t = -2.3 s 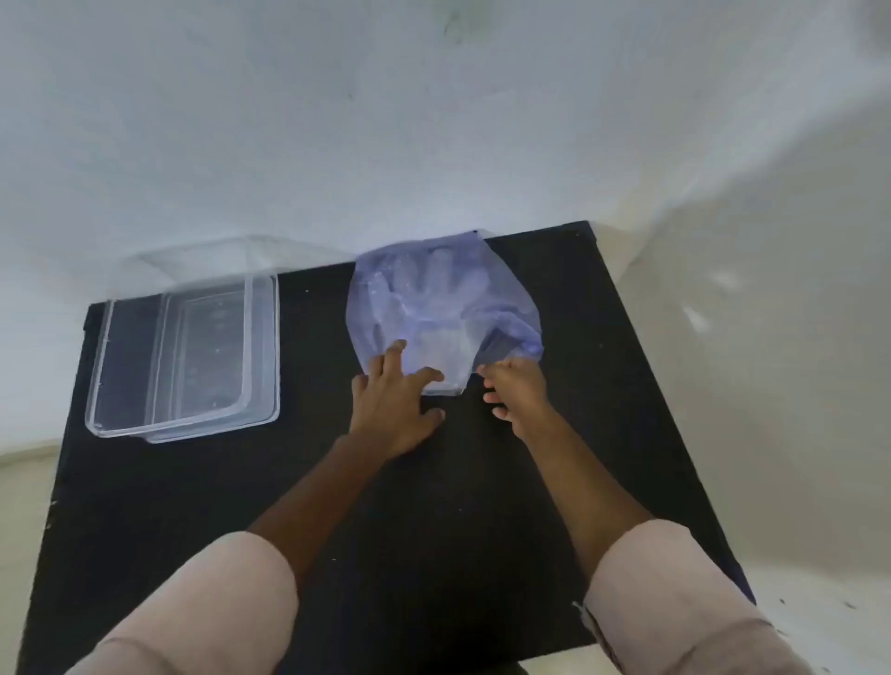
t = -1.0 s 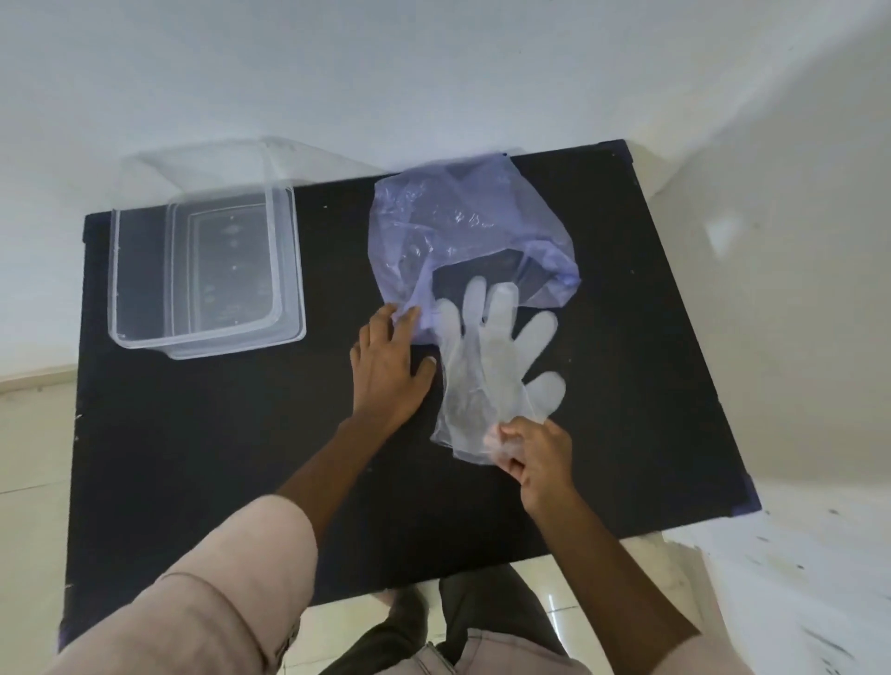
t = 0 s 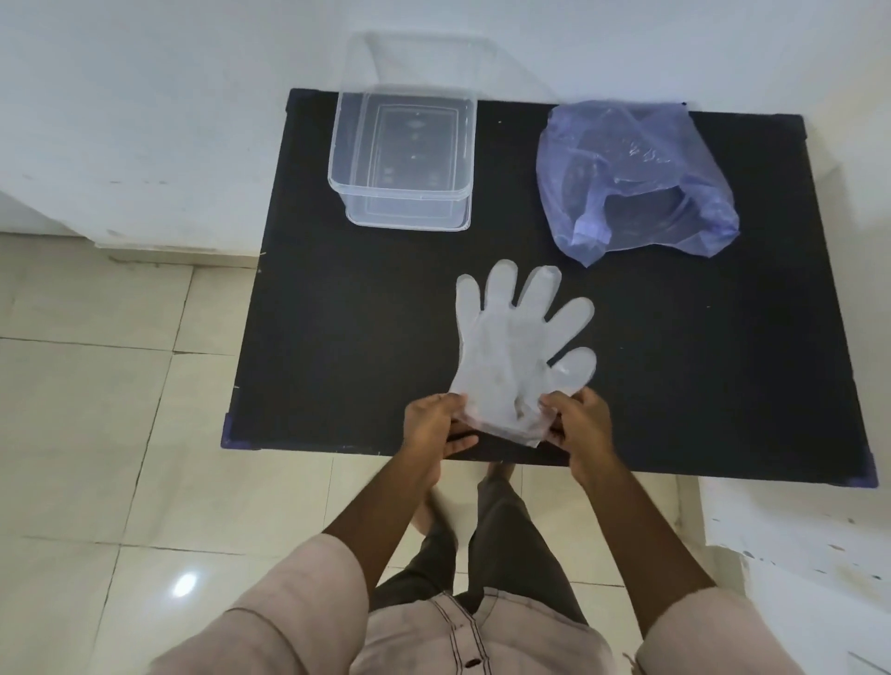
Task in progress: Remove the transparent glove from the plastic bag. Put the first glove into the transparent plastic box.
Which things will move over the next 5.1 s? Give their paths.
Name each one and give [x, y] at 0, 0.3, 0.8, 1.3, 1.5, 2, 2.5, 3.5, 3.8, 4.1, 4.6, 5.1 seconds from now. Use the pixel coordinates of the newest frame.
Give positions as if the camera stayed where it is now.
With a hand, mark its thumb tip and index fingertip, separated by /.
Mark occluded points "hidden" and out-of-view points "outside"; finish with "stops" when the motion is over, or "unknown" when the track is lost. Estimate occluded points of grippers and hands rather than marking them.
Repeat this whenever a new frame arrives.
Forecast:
transparent plastic glove: [512, 351] [512, 343] [513, 341] [512, 342] [514, 339] [510, 339] [528, 339] [626, 235] [644, 259] [660, 230] [635, 224] [655, 274]
transparent plastic glove: [510, 353] [509, 347] [510, 345] [509, 346] [498, 361] [495, 365] [501, 362] stops
left hand: [462, 396]/[464, 402] [441, 403]/[455, 406] [452, 407]/[465, 399] [454, 404]/[470, 395] [431, 403]/[445, 397] [496, 452]/[474, 392] [496, 451]/[476, 387] [577, 260]/[568, 154] [661, 204]/[636, 180] [635, 178]/[625, 177] [626, 156]/[621, 156] [630, 170]/[627, 148]
right hand: [541, 396]/[557, 389] [486, 409]/[491, 397] [469, 407]/[479, 397] [484, 386]/[489, 403] [502, 384]/[505, 398] [506, 371]/[510, 372] [554, 311]/[553, 319] [675, 142]/[671, 166] [694, 157]/[676, 184] [790, 256]/[808, 151] [756, 201]/[754, 183] [781, 169]/[767, 177]

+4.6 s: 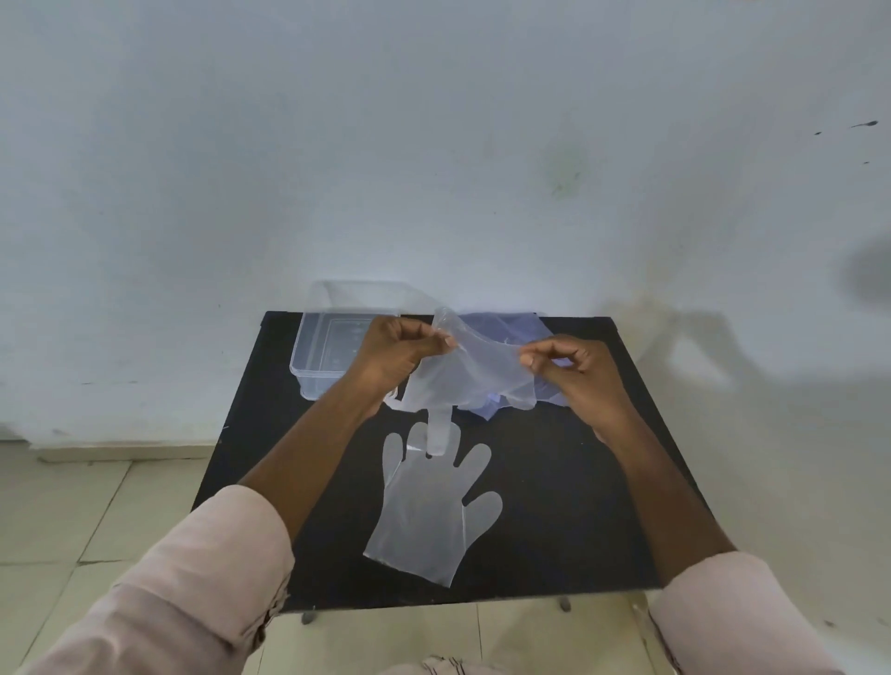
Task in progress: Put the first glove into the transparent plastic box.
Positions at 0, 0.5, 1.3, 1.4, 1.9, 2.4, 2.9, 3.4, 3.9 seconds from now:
transparent plastic glove: [471, 376] [492, 404] [602, 392] [596, 389] [580, 391] [587, 411] [531, 401] [497, 395] [503, 383]
left hand: [454, 342]/[451, 342] [459, 349]/[459, 339] [600, 435]/[552, 385] [608, 428]/[575, 396] [596, 416]/[591, 395] [584, 407]/[580, 394] [490, 378]/[493, 385] [448, 378]/[450, 384] [468, 374]/[466, 370]
right hand: [523, 360]/[518, 351] [533, 345]/[528, 349] [563, 335]/[561, 346] [564, 333]/[565, 344] [575, 326]/[571, 337] [570, 323]/[566, 335] [554, 341]/[552, 351] [538, 352]/[535, 362] [540, 352]/[536, 363]

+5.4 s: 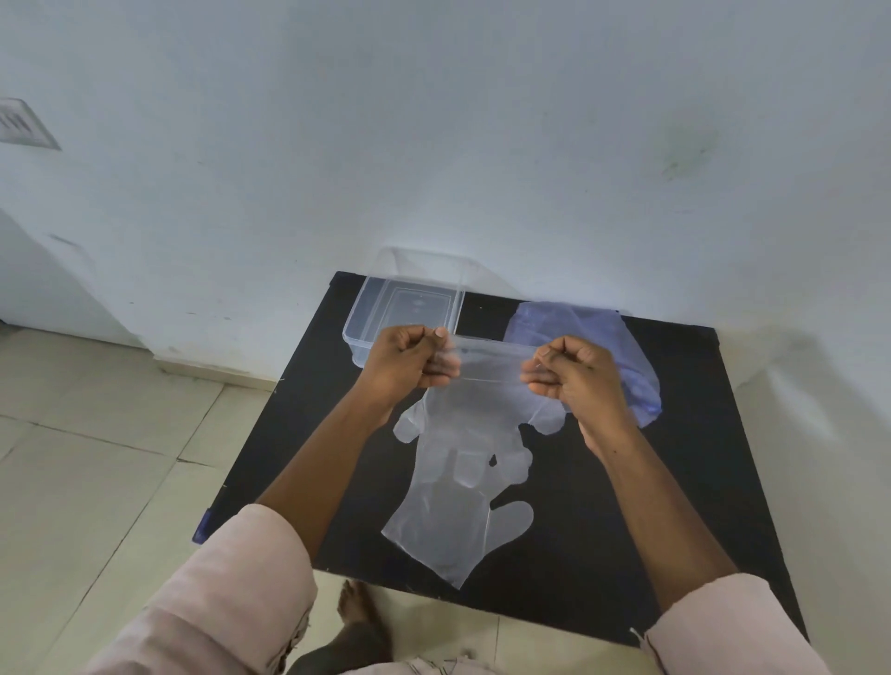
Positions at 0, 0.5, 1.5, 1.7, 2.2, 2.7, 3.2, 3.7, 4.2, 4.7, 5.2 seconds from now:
transparent plastic glove: [476, 406] [387, 340] [405, 194] [405, 244] [407, 278] [407, 315] [404, 312] [408, 317] stops
left hand: [440, 325]/[448, 347] [369, 262]/[375, 281] [368, 166]/[377, 183] [373, 241]/[379, 255] [387, 292]/[383, 306] [381, 337]/[386, 340] [389, 333]/[393, 330] [406, 348]/[410, 330] [402, 323]/[406, 318] [388, 301]/[402, 297] [392, 296]/[401, 289]
right hand: [540, 347]/[531, 355] [445, 287]/[434, 286] [439, 186]/[430, 185] [427, 259]/[423, 261] [410, 294]/[416, 308] [407, 343]/[407, 343] [417, 317]/[413, 311] [423, 304]/[421, 296] [432, 309]/[426, 308] [412, 326]/[424, 322] [408, 322]/[419, 316]

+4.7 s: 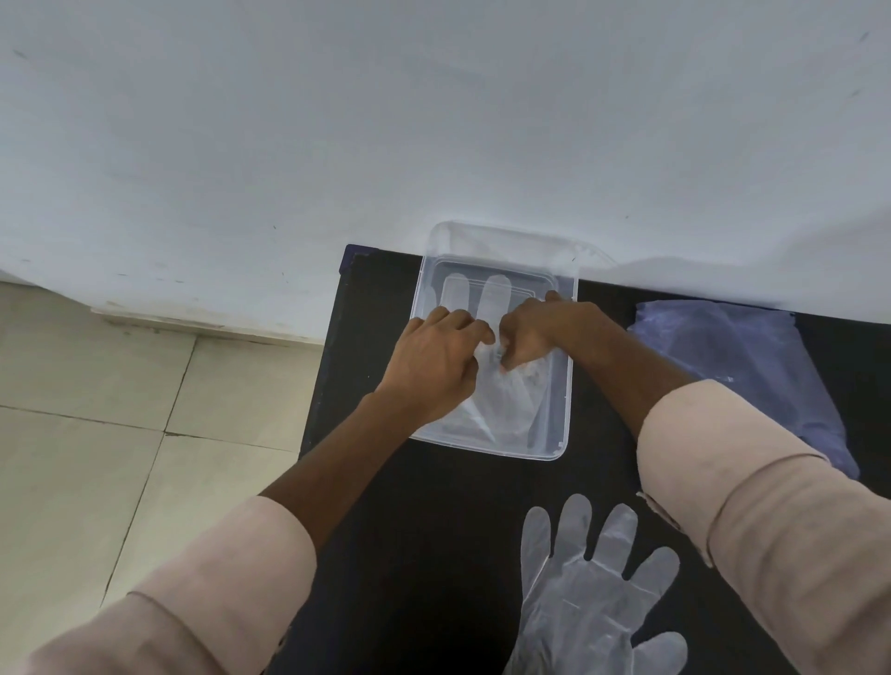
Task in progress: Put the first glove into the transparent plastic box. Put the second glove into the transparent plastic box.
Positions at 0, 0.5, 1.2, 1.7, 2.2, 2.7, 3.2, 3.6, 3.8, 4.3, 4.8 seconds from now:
left hand: [466, 349]/[487, 335] [475, 343]/[488, 325] [457, 331]/[465, 310] [529, 382]/[540, 371] [642, 608]/[644, 586] outside outside outside outside outside/[546, 671] outside/[550, 668]
right hand: [493, 365]/[502, 343] [492, 367]/[502, 345] [512, 329]/[509, 309] [566, 395]/[561, 379] [676, 596]/[662, 579] outside outside outside outside outside outside

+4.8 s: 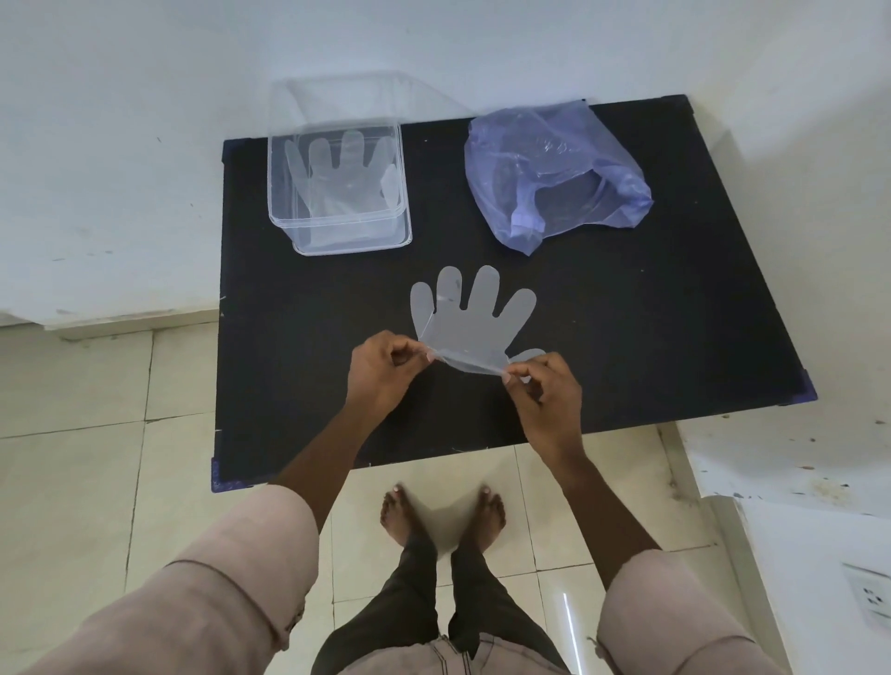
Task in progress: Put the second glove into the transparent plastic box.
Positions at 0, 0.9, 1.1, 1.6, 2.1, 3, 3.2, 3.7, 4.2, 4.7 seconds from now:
transparent plastic glove: [471, 334] [470, 323] [453, 308] [388, 283] [327, 176] [321, 111] [328, 125] [338, 162] [341, 173] [342, 178]
left hand: [429, 353]/[426, 350] [418, 294]/[430, 294] [394, 252]/[408, 261] [307, 181]/[323, 196] [254, 68]/[270, 67] [290, 133]/[299, 148] [307, 148]/[312, 163] [319, 192]/[323, 204] [332, 206]/[317, 229] [317, 229]/[328, 230]
right hand: [504, 373]/[507, 369] [515, 312]/[508, 315] [501, 275]/[492, 279] [428, 190]/[419, 196] [368, 66]/[359, 60] [355, 130]/[352, 139] [349, 146]/[353, 156] [344, 181]/[353, 183] [371, 206]/[367, 208] [370, 215]/[356, 218]

